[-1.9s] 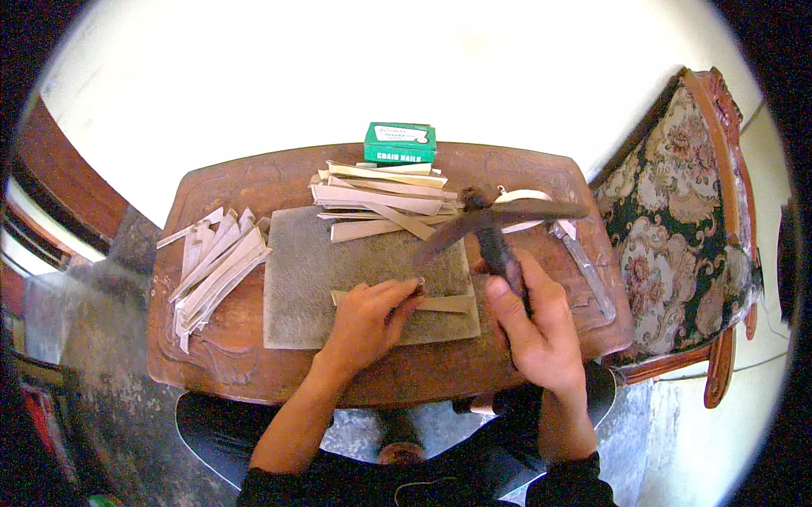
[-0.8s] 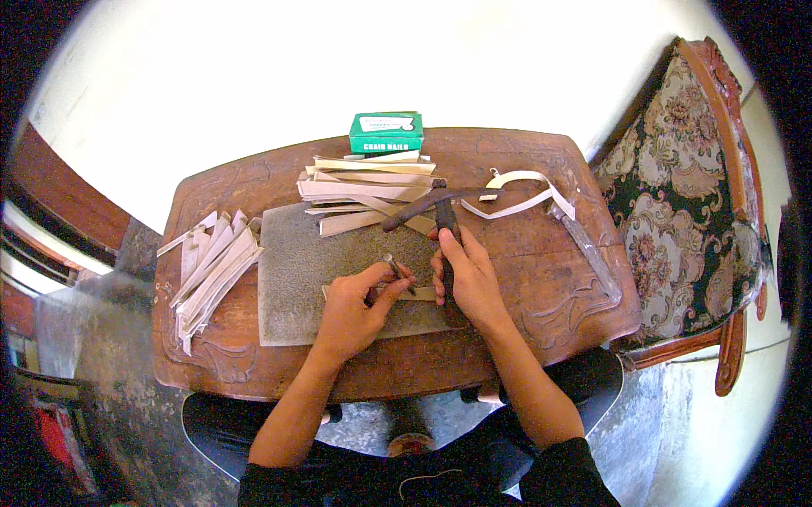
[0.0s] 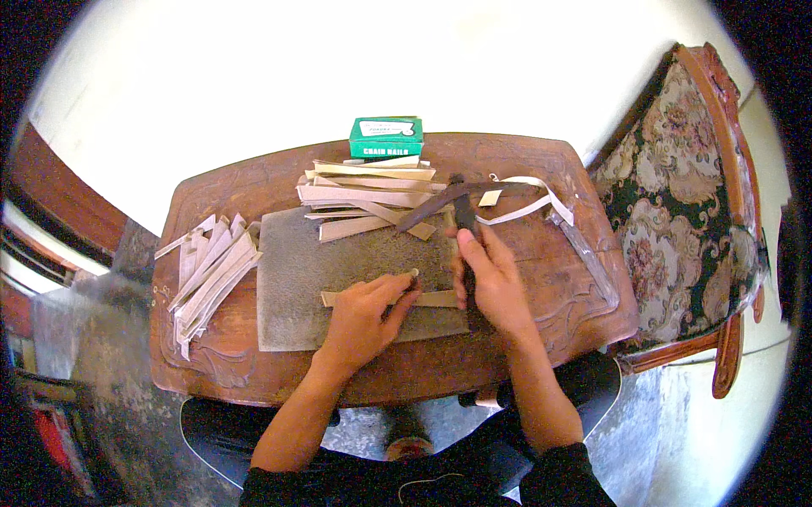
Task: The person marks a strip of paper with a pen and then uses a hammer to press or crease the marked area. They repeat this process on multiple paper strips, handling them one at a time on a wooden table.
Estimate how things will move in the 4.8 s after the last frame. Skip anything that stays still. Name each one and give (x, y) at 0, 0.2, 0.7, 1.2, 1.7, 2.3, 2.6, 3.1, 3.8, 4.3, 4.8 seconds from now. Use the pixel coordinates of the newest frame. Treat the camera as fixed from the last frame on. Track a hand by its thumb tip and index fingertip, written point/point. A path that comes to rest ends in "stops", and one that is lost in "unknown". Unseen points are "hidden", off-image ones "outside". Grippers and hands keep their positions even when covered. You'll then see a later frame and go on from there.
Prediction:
dark hammer with curved metal head: (466, 218) (498, 214) (489, 252) (481, 250) (463, 249) (459, 227) (454, 227) (456, 226) (483, 228) (479, 252) (470, 250)
right hand: (462, 233)/(450, 241) (486, 256)/(485, 237) (480, 315)/(493, 271) (481, 308)/(493, 266) (473, 298)/(483, 267) (456, 237)/(443, 247) (452, 240)/(441, 248) (452, 239)/(441, 246) (486, 270)/(489, 251) (485, 309)/(499, 269) (480, 303)/(491, 265)

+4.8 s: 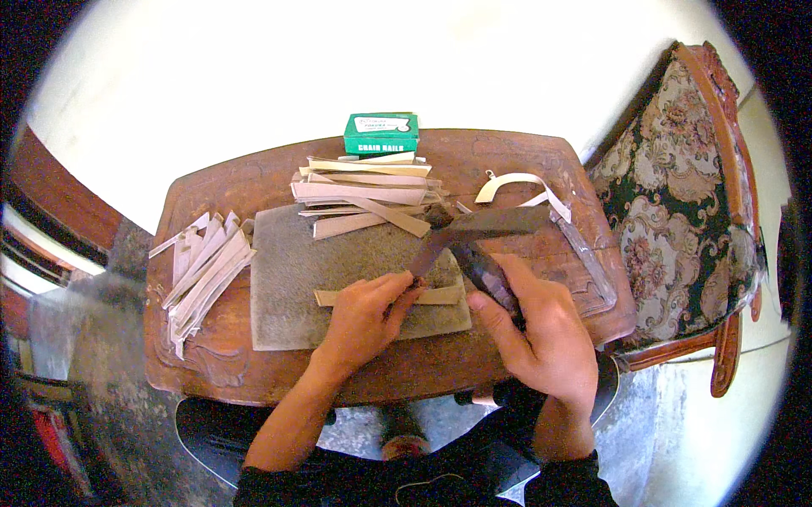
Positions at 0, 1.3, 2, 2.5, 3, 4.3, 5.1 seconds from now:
dark hammer with curved metal head: (464, 247) (453, 223) (501, 209) (486, 243) (509, 250) (460, 214) (450, 217)
right hand: (475, 302)/(486, 263) (449, 235)/(437, 245) (493, 241)/(487, 234) (491, 301)/(499, 262) (502, 307)/(518, 264) (456, 227)/(441, 235) (447, 232)/(436, 241)

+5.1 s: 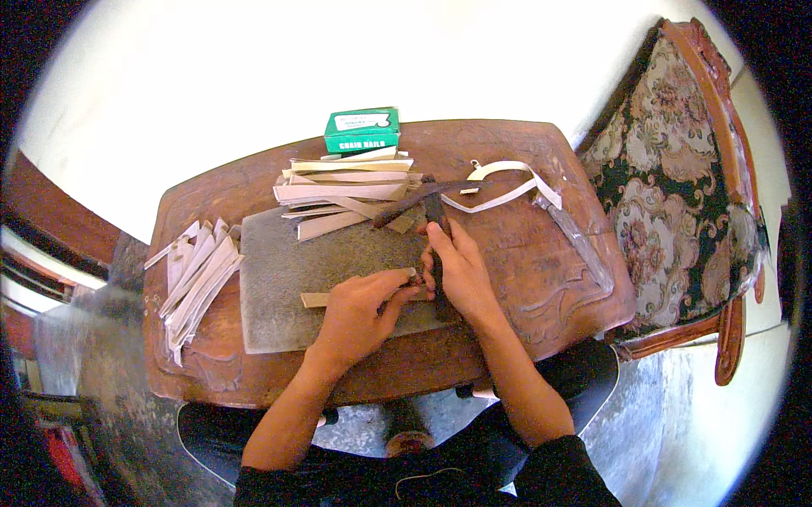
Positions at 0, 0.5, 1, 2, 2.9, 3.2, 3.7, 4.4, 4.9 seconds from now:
dark hammer with curved metal head: (434, 210) (433, 210) (478, 209) (465, 246) (449, 217) (453, 217) (453, 213) (484, 247) (483, 245)
left hand: (408, 292)/(407, 278) (417, 290)/(404, 272) (419, 291)/(412, 274) (418, 290)/(415, 275) (412, 282)/(405, 277) (415, 282)/(408, 277) (415, 285)/(414, 274) (420, 290)/(421, 273) (421, 291)/(423, 272)
right hand: (431, 225)/(421, 236) (428, 226)/(418, 234) (482, 259)/(487, 234) (478, 303)/(489, 261) (446, 230)/(434, 238) (450, 227)/(435, 238) (453, 225)/(439, 238) (483, 301)/(494, 256) (489, 302)/(500, 254)

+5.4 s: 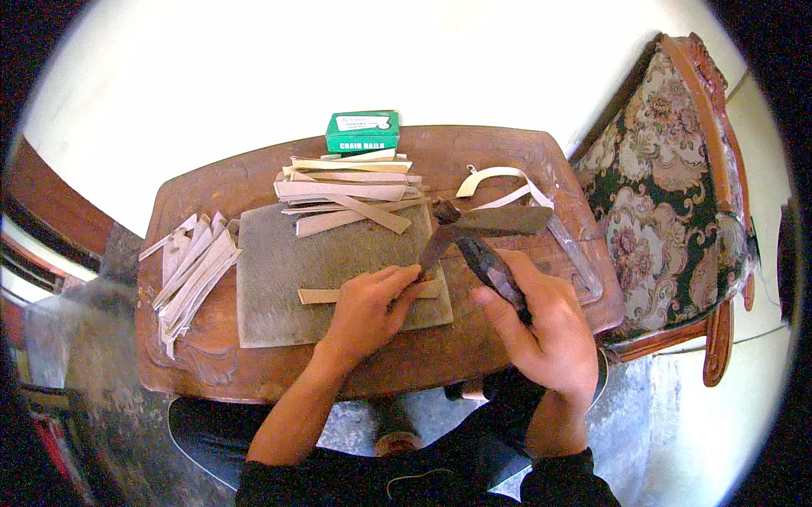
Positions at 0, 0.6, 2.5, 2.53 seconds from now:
dark hammer with curved metal head: (471, 245) (459, 214) (489, 243) (497, 244)
small pen-like metal punch: (421, 274) (404, 265) (431, 273) (431, 273)
right hand: (483, 296)/(493, 257) (457, 229)/(443, 237) (497, 297)/(510, 255) (497, 298)/(512, 256)

